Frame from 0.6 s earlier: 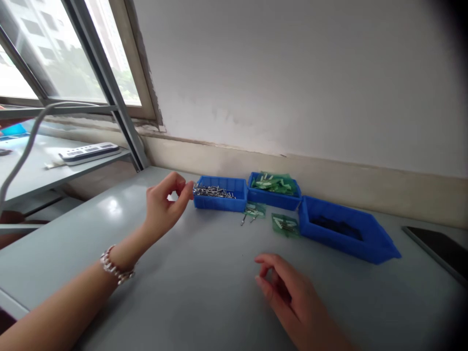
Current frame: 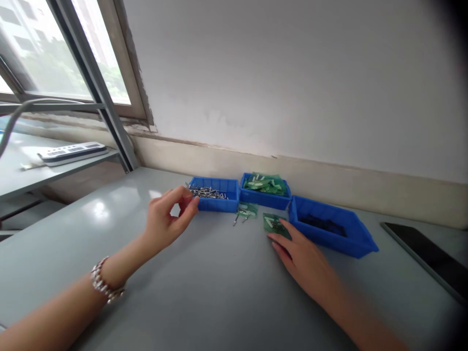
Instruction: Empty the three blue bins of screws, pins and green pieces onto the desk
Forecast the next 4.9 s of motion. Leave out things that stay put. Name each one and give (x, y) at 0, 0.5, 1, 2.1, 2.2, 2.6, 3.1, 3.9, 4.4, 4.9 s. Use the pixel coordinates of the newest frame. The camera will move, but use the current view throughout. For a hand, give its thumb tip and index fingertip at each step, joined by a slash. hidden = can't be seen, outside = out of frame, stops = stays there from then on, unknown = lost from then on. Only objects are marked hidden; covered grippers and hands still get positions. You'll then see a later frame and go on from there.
small green plastic bag of parts: (275, 223) (275, 217) (275, 214) (281, 226) (282, 225) (274, 174) hidden hidden hidden hidden
small green plastic bag of parts: (248, 210) (248, 210) (248, 210) (248, 210) (248, 210) (248, 210) (243, 211) (266, 204) (269, 233) (270, 236)
left hand: (197, 199)/(190, 208) (201, 205)/(194, 205) (202, 209)/(196, 205) (206, 214)/(205, 210) (206, 214)/(204, 212) (207, 216)/(207, 219) (207, 219)/(212, 220) (210, 225)/(214, 228) (213, 229)/(214, 233) (216, 233)/(217, 237)
right hand: (279, 243)/(269, 237) (276, 239)/(269, 227) (272, 236)/(268, 221) (295, 230)/(295, 224) (297, 229)/(296, 224) (292, 173)/(287, 171) (244, 214)/(246, 212) (278, 210)/(272, 208) (274, 246)/(273, 241) (271, 249)/(273, 237)

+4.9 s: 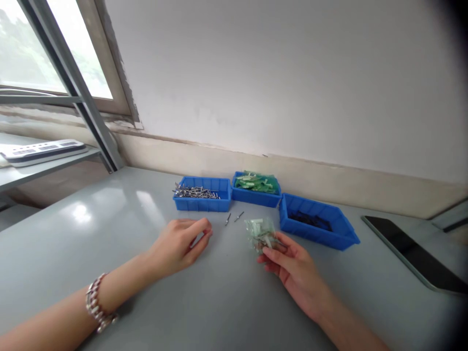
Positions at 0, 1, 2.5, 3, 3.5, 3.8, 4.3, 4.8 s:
small green plastic bag of parts: (261, 235) (258, 233) (256, 236) (255, 237) (255, 236) (255, 237) (255, 237) (276, 178)
right hand: (263, 247)/(264, 235) (261, 248)/(262, 233) (260, 251)/(261, 236) (259, 251)/(259, 236) (259, 250)/(259, 235) (259, 251)/(259, 236) (260, 252)/(258, 239) (288, 185)/(281, 179)

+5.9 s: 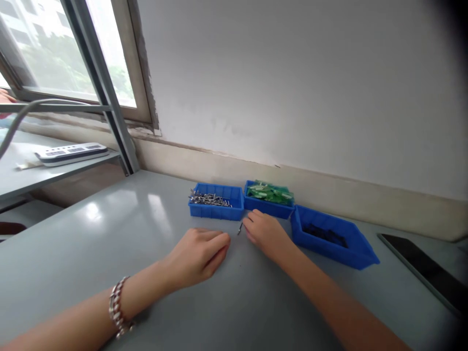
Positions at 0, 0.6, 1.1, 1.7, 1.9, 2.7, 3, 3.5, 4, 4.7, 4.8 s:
silver metal pin: (241, 227) (239, 234) (236, 238) (237, 238) (236, 241) (237, 237) (238, 236) hidden hidden hidden hidden
silver metal pin: (253, 226) (253, 226) (253, 226) (253, 226) (253, 226) (253, 226) (253, 226) (253, 226) (240, 228) (232, 228) (231, 229)
left hand: (224, 247)/(224, 253) (234, 237)/(236, 248) (238, 242)/(234, 257) (239, 245)/(234, 255) (240, 245)/(234, 255) (240, 245)/(231, 252) (239, 244)/(229, 250) (225, 251)/(222, 249) (223, 248)/(222, 247) (232, 230)/(232, 246) (233, 230)/(232, 246)
right hand: (243, 228)/(244, 230) (241, 226)/(240, 226) (236, 236)/(234, 234) (234, 239)/(230, 240) (233, 242)/(229, 241) (236, 235)/(227, 235) (237, 233)/(233, 235) (234, 195)/(233, 186) (243, 234)/(239, 235) (232, 226)/(230, 226) (232, 226)/(230, 226)

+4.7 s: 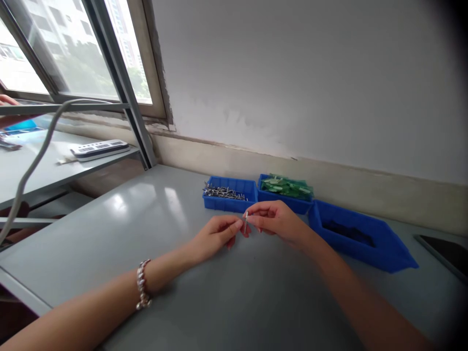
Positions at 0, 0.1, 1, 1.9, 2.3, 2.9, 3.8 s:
silver metal pin: (246, 220) (245, 221) (243, 222) (240, 220) (234, 192) hidden hidden
left hand: (247, 222)/(246, 238) (247, 221)/(246, 238) (250, 229)/(245, 238) (243, 223)/(236, 228) (236, 211)/(231, 214) (233, 214)/(227, 215) (237, 237)/(235, 232)
right hand: (246, 218)/(244, 218) (246, 218)/(243, 218) (245, 224)/(243, 222) (240, 218)/(232, 222) (233, 190)/(230, 192) (323, 186)/(317, 182) outside

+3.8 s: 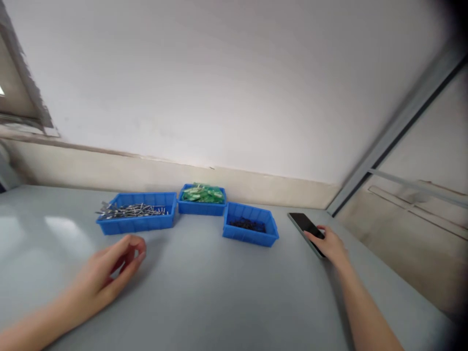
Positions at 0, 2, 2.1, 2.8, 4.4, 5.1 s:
blue plastic bin for screws: (249, 225) (226, 251) (214, 248) (207, 236) (212, 254) (229, 239)
pile of black screws: (248, 225) (221, 257) (210, 248) (207, 243) (202, 267) (202, 267)
left hand: (139, 262)/(138, 257) (186, 270)/(179, 278) (181, 263)/(168, 270) (175, 252)/(163, 258) (107, 199)/(97, 200) unknown
right hand: (310, 229)/(316, 227) (248, 252)/(255, 252) (238, 249)/(246, 251) (234, 245)/(237, 250) (239, 260)/(233, 259) (244, 245)/(249, 254)

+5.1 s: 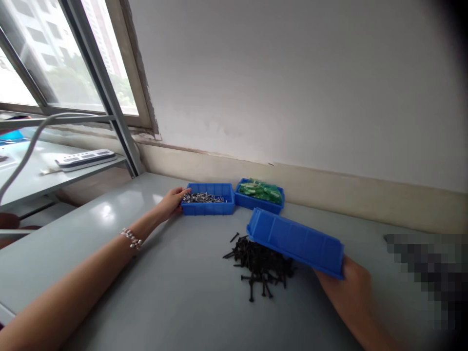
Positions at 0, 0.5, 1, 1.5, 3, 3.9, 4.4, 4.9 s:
blue plastic bin for screws: (296, 243) (322, 229) (344, 221) hidden (325, 228) stops
pile of silver metal pins: (206, 199) (208, 200) (207, 196) (208, 215) (209, 221) stops
right hand: (316, 256)/(323, 268) (330, 247)/(346, 263) (349, 245)/(352, 255) unknown

